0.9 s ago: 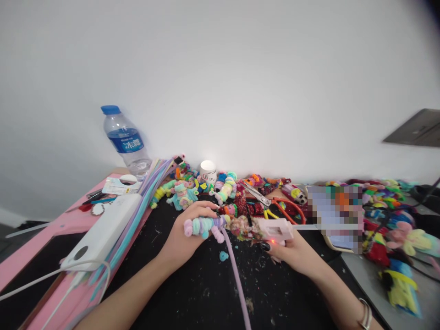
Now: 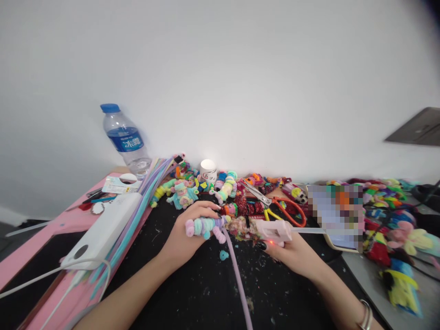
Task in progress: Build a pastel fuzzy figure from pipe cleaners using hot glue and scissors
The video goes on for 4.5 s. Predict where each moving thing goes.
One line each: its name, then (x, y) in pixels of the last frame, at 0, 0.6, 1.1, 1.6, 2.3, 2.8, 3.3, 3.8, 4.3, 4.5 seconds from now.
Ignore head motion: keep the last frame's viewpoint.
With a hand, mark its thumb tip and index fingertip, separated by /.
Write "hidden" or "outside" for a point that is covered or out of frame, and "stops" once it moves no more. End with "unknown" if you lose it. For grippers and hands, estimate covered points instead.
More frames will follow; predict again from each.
pastel pipe cleaner figure: (206, 225) (208, 225) (194, 205) (187, 197) (217, 239) (219, 243) (224, 230) (228, 229) stops
pink hot glue gun: (265, 230) (275, 216) (249, 225) (230, 249) (234, 263) stops
long pink pipe cleaner: (237, 275) (238, 275) (126, 249) (111, 196) (257, 290) (275, 289) (315, 287) (312, 292) (292, 290) (296, 289)
left hand: (212, 227)/(218, 221) (218, 228)/(218, 221) (205, 210)/(200, 200) (199, 202)/(196, 201) (219, 238)/(224, 233) (220, 241)/(227, 237) (228, 243)/(224, 227) (231, 240)/(237, 222) (234, 251)/(237, 240) (235, 251)/(239, 232)
right hand: (260, 244)/(254, 236) (269, 228)/(270, 233) (260, 239)/(252, 213) (252, 264)/(231, 234) (244, 255)/(239, 258) (248, 253)/(243, 259) (248, 250)/(252, 265) (247, 251)/(247, 265) (247, 253)/(242, 261) (248, 250)/(248, 262)

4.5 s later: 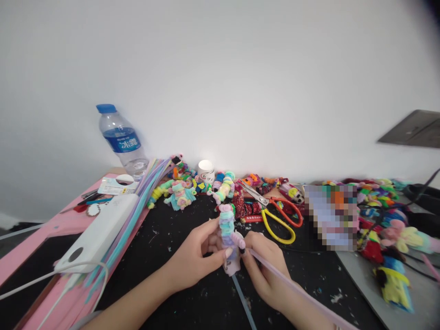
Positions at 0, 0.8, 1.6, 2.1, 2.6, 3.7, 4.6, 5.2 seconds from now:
pastel pipe cleaner figure: (228, 230) (193, 197) (192, 199) (197, 204) (203, 207) (198, 201) (188, 198) (203, 205)
pink hot glue gun: (232, 263) (228, 249) (277, 216) (286, 196) (289, 188) (284, 196) stops
red and yellow handled scissors: (269, 207) (269, 207) (269, 207) (269, 207) (269, 207) (269, 209) (249, 230) (254, 233)
long pink pipe cleaner: (292, 287) (220, 166) (177, 153) (190, 156) (206, 166) (215, 169) (236, 181) (245, 200)
left hand: (232, 250)/(237, 231) (201, 205)/(200, 200) (193, 203)/(199, 189) (199, 207)/(205, 195) (205, 213)/(211, 199) (204, 208)/(204, 206) (200, 206)/(197, 197) (208, 217)/(209, 211)
right hand: (245, 250)/(245, 261) (251, 259)/(232, 236) (272, 221)/(270, 211) (289, 210)/(294, 194) (291, 207)/(295, 187) (281, 219)/(279, 210) (253, 239)/(252, 227) (255, 236)/(259, 227)

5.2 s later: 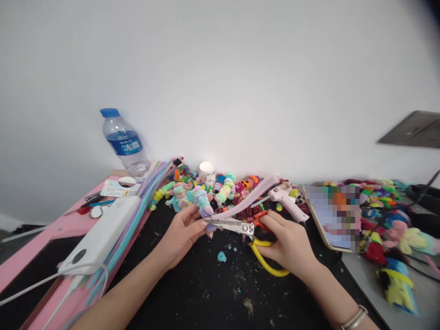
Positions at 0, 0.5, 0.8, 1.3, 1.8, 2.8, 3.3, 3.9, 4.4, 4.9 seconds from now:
pastel pipe cleaner figure: (204, 207) (208, 211) (209, 213) (208, 208) (190, 203) (200, 207) (228, 238) stops
red and yellow handled scissors: (255, 235) (255, 235) (256, 236) (256, 236) (256, 234) (242, 243) (255, 236) stops
long pink pipe cleaner: (246, 202) (242, 190) (246, 186) (240, 184) (239, 198) stops
left hand: (209, 219)/(210, 213) (212, 221)/(216, 211) (213, 221)/(217, 212) (211, 219)/(215, 210) (193, 206)/(195, 194) (210, 218)/(206, 201) (234, 256)/(239, 240) (235, 256)/(240, 245) (233, 257)/(241, 245) (233, 262)/(241, 239)
right hand: (256, 238)/(260, 228) (256, 238)/(263, 234) (258, 240)/(267, 239) (260, 239)/(268, 240) (262, 238)/(264, 236) (254, 253)/(242, 234) (241, 257)/(242, 265) (241, 258)/(233, 261) (238, 255)/(231, 261) (239, 252)/(242, 262)

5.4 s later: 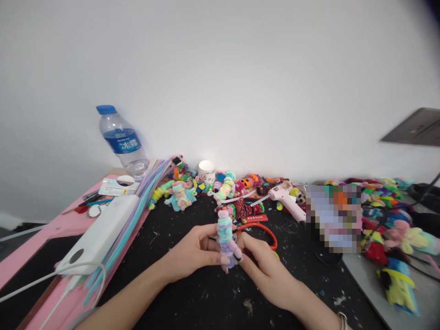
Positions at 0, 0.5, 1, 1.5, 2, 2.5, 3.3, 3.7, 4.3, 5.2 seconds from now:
pastel pipe cleaner figure: (226, 239) (225, 238) (225, 240) (227, 237) (214, 213) (211, 201) (205, 197) (205, 201) (208, 200) (214, 206)
pink hot glue gun: (285, 198) (285, 198) (285, 198) (285, 198) (285, 198) (285, 198) (285, 198) (282, 194) (274, 206) (258, 230)
left hand: (232, 262)/(238, 240) (233, 264)/(235, 238) (233, 260)/(235, 242) (234, 258)/(235, 238) (218, 223)/(213, 203) (208, 214)/(209, 201) (208, 215)/(206, 198) (209, 216)/(206, 205) (213, 217)/(213, 209) (218, 223)/(219, 213)
right hand: (237, 252)/(242, 263) (236, 250)/(242, 263) (235, 252)/(240, 265) (235, 251)/(239, 265) (257, 230)/(258, 244) (256, 232)/(250, 227) (275, 214)/(274, 201) (288, 207)/(295, 196) unknown

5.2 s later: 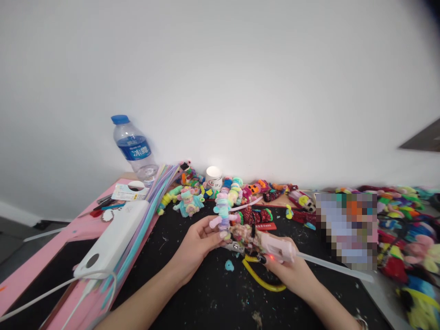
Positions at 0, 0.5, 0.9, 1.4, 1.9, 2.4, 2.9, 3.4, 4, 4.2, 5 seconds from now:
pastel pipe cleaner figure: (223, 214) (222, 214) (222, 215) (213, 204) (211, 203) (214, 204) (216, 206) (220, 210) (222, 213) (225, 215) (239, 232)
pink hot glue gun: (269, 245) (268, 245) (268, 247) (285, 205) (287, 209) (288, 215) stops
small blue pipe cleaner coil: (229, 266) (229, 266) (229, 266) (229, 266) (229, 266) (229, 266) (232, 258) (235, 255) (238, 250) (239, 247) (243, 246)
left hand: (228, 233)/(228, 222) (228, 232)/(227, 222) (225, 231)/(224, 220) (216, 222)/(213, 211) (214, 221)/(211, 208) (215, 221)/(213, 208) (218, 223)/(217, 211) (222, 227)/(223, 214) (223, 230)/(225, 217) (227, 233)/(228, 218) (239, 251)/(241, 236)
right hand: (261, 255)/(262, 257) (261, 252)/(261, 256) (261, 251)/(261, 255) (286, 220)/(292, 202) (290, 220)/(299, 203) (239, 269)/(233, 260) (242, 263)/(232, 263) (246, 261)/(234, 259) (249, 255)/(238, 255) (254, 255)/(240, 252) (255, 250)/(249, 240)

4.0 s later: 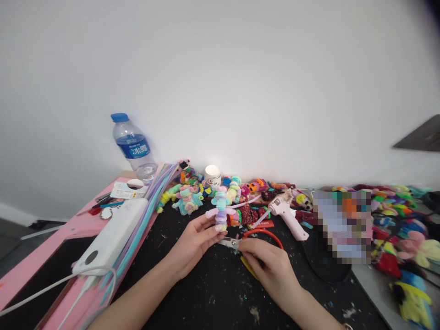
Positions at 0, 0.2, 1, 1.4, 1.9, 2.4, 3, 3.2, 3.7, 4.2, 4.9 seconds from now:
pastel pipe cleaner figure: (221, 210) (224, 212) (237, 229) (238, 229) (237, 228) (239, 231) (240, 234) (239, 234) (239, 232) (238, 234) (235, 229)
left hand: (222, 226)/(223, 214) (225, 229)/(227, 215) (237, 247)/(240, 233) (237, 248)/(240, 232) (237, 245)/(242, 234) (239, 247)/(243, 233) (240, 252)/(243, 240) (241, 253)/(243, 240) (237, 244)/(242, 237) (238, 247)/(243, 235) (236, 241)/(240, 232)
right hand: (247, 251)/(236, 251) (252, 251)/(238, 248) (253, 246)/(247, 236) (251, 244)/(246, 239) (251, 246)/(244, 237) (251, 247)/(243, 241) (251, 251)/(240, 245) (249, 251)/(239, 246) (251, 251)/(239, 246) (249, 254)/(237, 248) (252, 251)/(243, 240)

